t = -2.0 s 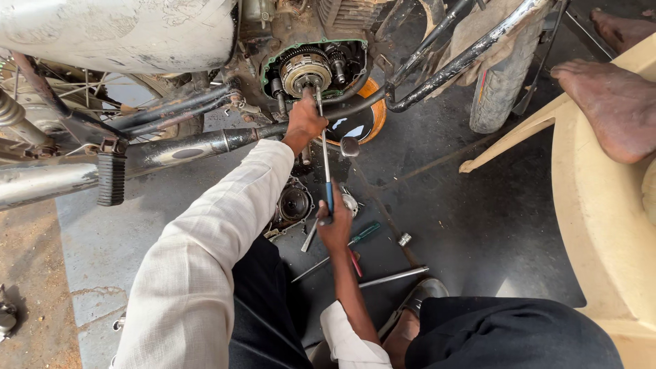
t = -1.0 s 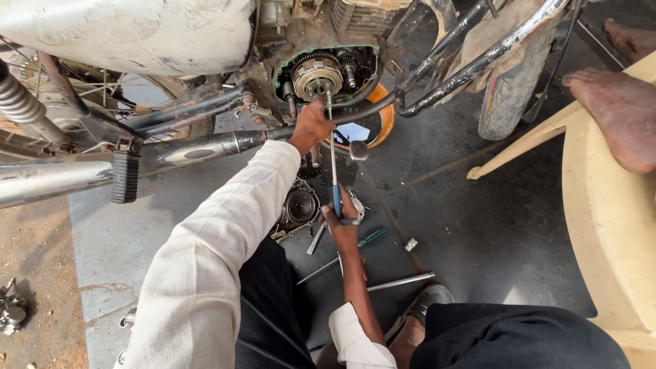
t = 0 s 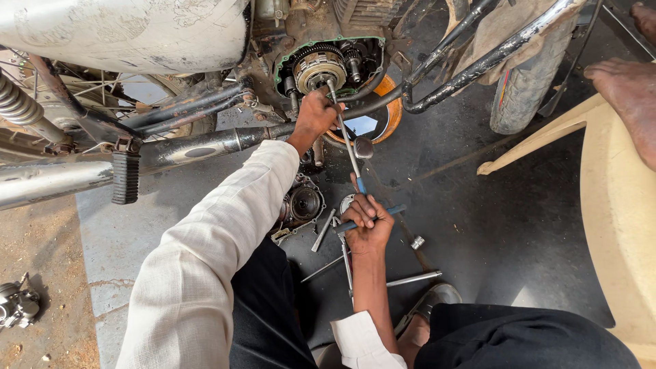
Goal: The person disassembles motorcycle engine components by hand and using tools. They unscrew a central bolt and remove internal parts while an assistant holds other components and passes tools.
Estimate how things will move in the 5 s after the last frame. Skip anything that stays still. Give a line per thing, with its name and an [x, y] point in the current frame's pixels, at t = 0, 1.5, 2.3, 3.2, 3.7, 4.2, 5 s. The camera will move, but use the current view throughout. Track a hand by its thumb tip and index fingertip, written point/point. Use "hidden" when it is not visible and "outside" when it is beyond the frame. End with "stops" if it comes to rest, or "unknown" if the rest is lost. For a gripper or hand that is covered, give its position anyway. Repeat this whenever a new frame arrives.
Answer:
right hand: [371, 196]/[354, 175] [358, 198]/[362, 172] [345, 203]/[336, 184] [347, 196]/[342, 185] [368, 193]/[353, 183] [388, 187]/[360, 172] [375, 190]/[359, 173]

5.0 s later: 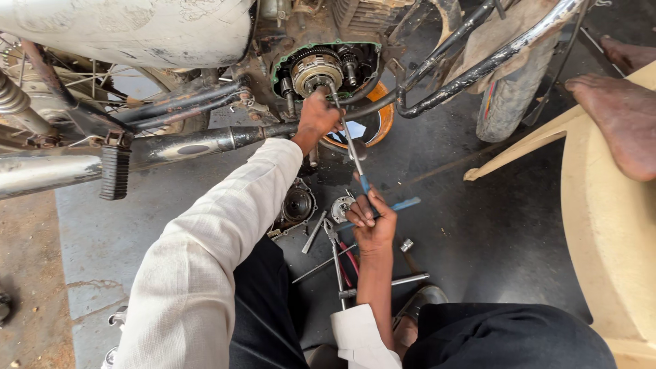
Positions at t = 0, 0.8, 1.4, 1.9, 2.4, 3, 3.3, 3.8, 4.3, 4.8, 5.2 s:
blue-handled T socket wrench: [353, 152] [349, 154] [324, 160] [333, 156] [328, 156] [331, 159] [333, 158] [333, 157] [322, 159] [328, 158] [328, 159]
left hand: [339, 111]/[331, 93] [336, 113]/[326, 90] [328, 111]/[324, 94] [328, 104]/[322, 91] [323, 101]/[324, 95] [319, 108]/[316, 102] [321, 106]/[317, 95] [322, 105]/[319, 102] [320, 116]/[319, 112] [321, 119]/[320, 115] [320, 121]/[318, 119]
right hand: [373, 191]/[357, 174] [369, 196]/[350, 177] [314, 208]/[324, 187] [351, 199]/[331, 180] [323, 202]/[332, 181] [337, 204]/[335, 191] [346, 199]/[334, 192] [350, 198]/[338, 192] [323, 201]/[329, 189] [335, 200]/[328, 192] [340, 200]/[329, 192]

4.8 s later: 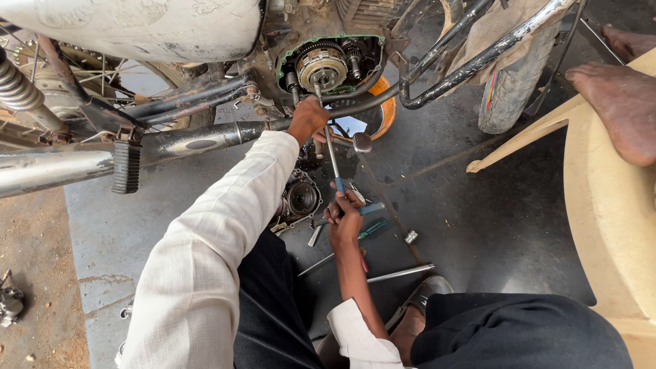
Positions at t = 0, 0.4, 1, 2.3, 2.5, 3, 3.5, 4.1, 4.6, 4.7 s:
blue-handled T socket wrench: [331, 152] [330, 153] [341, 156] [349, 149] [351, 150] [349, 155] [346, 150] [344, 148] [349, 145] [350, 144]
left hand: [323, 113]/[322, 109] [322, 115]/[320, 114] [333, 122]/[330, 120] [344, 115]/[339, 112] [344, 113]/[338, 111] [342, 120]/[341, 122] [335, 116]/[334, 111] [337, 113]/[334, 108] [340, 104]/[335, 101] [341, 103]/[334, 99]
right hand: [338, 192]/[331, 185] [343, 193]/[332, 185] [344, 194]/[349, 182] [360, 189]/[356, 180] [361, 188]/[353, 178] [349, 194]/[358, 179] [356, 191]/[353, 181] [347, 191]/[354, 175] [357, 188]/[355, 174] [362, 187]/[355, 173]

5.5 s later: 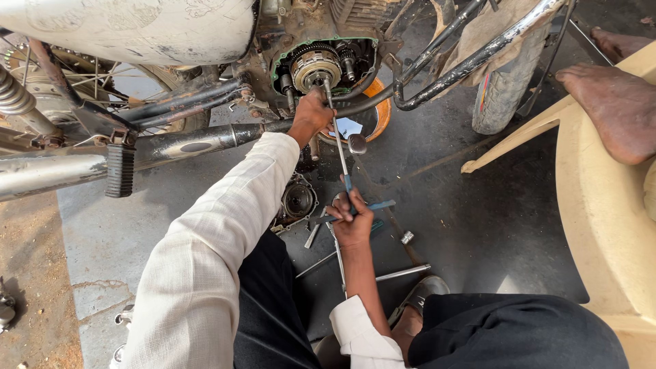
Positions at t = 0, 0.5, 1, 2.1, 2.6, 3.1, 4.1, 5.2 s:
blue-handled T socket wrench: [340, 150] [340, 146] [333, 151] [335, 149] [340, 145] [327, 146] [343, 145] [324, 150]
left hand: [334, 113]/[327, 100] [335, 105]/[328, 96] [324, 110]/[320, 102] [327, 104]/[320, 101] [325, 102]/[320, 97] [324, 100]/[323, 95] [336, 102]/[331, 104] [330, 106]/[328, 102]
right hand: [350, 192]/[344, 179] [355, 187]/[343, 171] [332, 196]/[340, 175] [344, 194]/[342, 176] [356, 191]/[347, 173] [325, 195]/[338, 172] [347, 192]/[354, 173] [512, 235]/[484, 240]

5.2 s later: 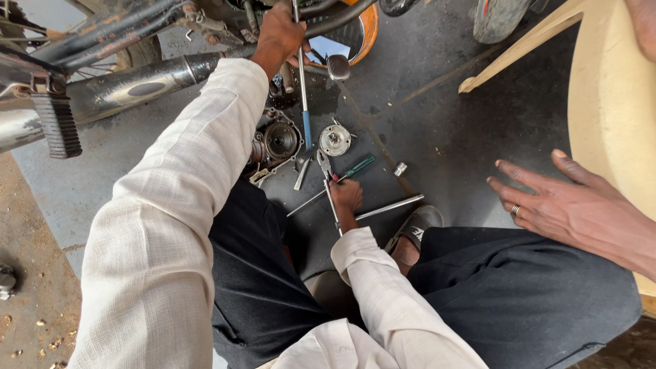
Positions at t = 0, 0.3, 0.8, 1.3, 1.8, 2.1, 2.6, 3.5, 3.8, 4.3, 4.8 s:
blue-handled T socket wrench: [302, 80] [308, 76] [312, 73] [316, 75] [315, 73] [317, 73] [311, 81] [320, 81] [317, 77] [314, 80] [324, 80]
green-handled screwdriver: [334, 184] [344, 184] [485, 122] [598, 209] outside hidden hidden hidden hidden hidden hidden
left hand: [303, 21]/[300, 17] [308, 18]/[304, 14] [311, 18]/[306, 12] [305, 16]/[305, 17] [306, 14]/[305, 12] [307, 14]/[307, 16] [302, 20]/[305, 18] [313, 26]/[310, 24] [308, 20]/[303, 17] [307, 37]/[304, 29] [310, 30]/[301, 19]
right hand: [513, 158]/[482, 167] [553, 159]/[505, 170] [555, 155]/[504, 159] [537, 214]/[499, 216] outside [417, 118]/[407, 128] [319, 130]/[324, 122] [336, 128]/[323, 114] [323, 132]/[323, 105] [312, 140]/[318, 110] [348, 126]/[326, 104]

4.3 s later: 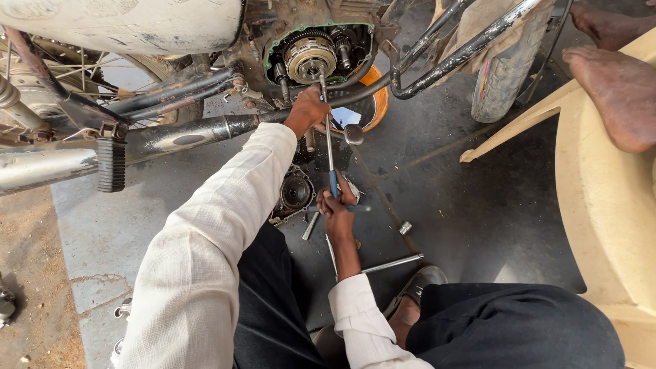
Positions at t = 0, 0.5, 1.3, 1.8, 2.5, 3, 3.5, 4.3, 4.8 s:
blue-handled T socket wrench: [329, 144] [338, 144] [324, 147] [327, 149] [326, 149] [314, 148] [320, 144] [318, 146] [313, 147]
left hand: [326, 108]/[323, 102] [329, 103]/[322, 94] [315, 111]/[308, 92] [320, 109]/[308, 87] [314, 113]/[307, 86] [309, 107]/[307, 89] stops
right hand: [324, 195]/[331, 169] [358, 185]/[339, 165] [331, 194]/[329, 172] [333, 191]/[330, 171] [334, 194]/[327, 174] [314, 195]/[325, 168] [329, 192]/[325, 170] [324, 193]/[321, 172] [309, 195]/[318, 170]

